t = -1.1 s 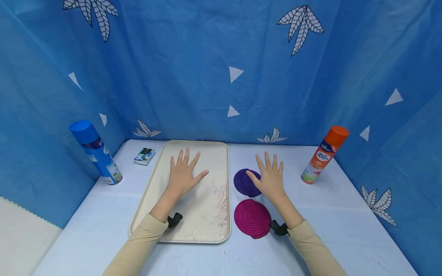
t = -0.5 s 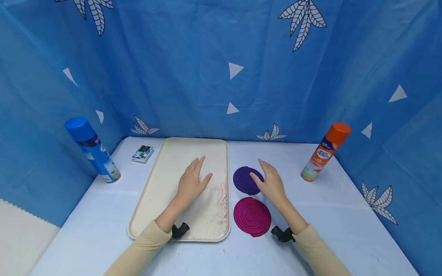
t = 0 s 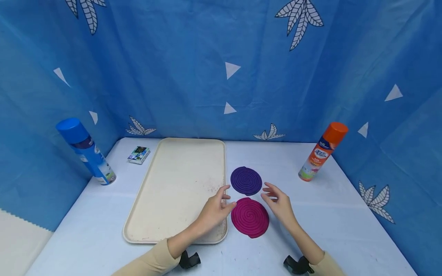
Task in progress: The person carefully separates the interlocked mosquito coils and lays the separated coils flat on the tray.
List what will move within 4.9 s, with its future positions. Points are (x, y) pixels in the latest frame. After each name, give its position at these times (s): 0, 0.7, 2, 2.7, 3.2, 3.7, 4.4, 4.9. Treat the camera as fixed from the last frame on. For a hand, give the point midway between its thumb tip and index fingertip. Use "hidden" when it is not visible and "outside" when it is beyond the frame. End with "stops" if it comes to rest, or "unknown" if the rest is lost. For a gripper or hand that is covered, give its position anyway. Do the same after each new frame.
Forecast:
pink mosquito coil: (249, 217) (250, 217) (220, 159) (219, 157) (192, 143) (177, 154) (176, 159) (177, 159)
pink mosquito coil: (251, 219) (251, 217) (221, 159) (220, 158) (223, 157) (219, 161) (209, 159) (207, 157)
left hand: (233, 195) (243, 215) (201, 153) (199, 148) (172, 141) (160, 150) stops
right hand: (264, 190) (263, 209) (241, 152) (241, 153) (242, 152) (238, 155) (225, 154) (222, 154)

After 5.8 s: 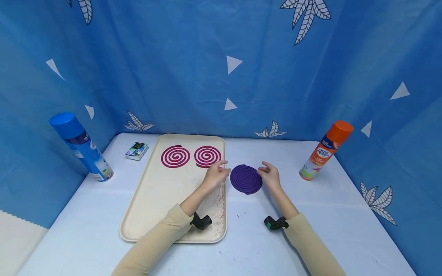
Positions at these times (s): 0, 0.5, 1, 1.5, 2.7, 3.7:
purple mosquito coil: (246, 179) (247, 181) (239, 169) (218, 168) (211, 170) (166, 182)
purple mosquito coil: (247, 179) (249, 182) (241, 170) (219, 169) (213, 175) (212, 178)
left hand: (228, 167) (237, 173) (222, 165) (201, 162) (191, 165) (146, 176)
right hand: (261, 167) (261, 173) (257, 161) (242, 163) (233, 170) (232, 172)

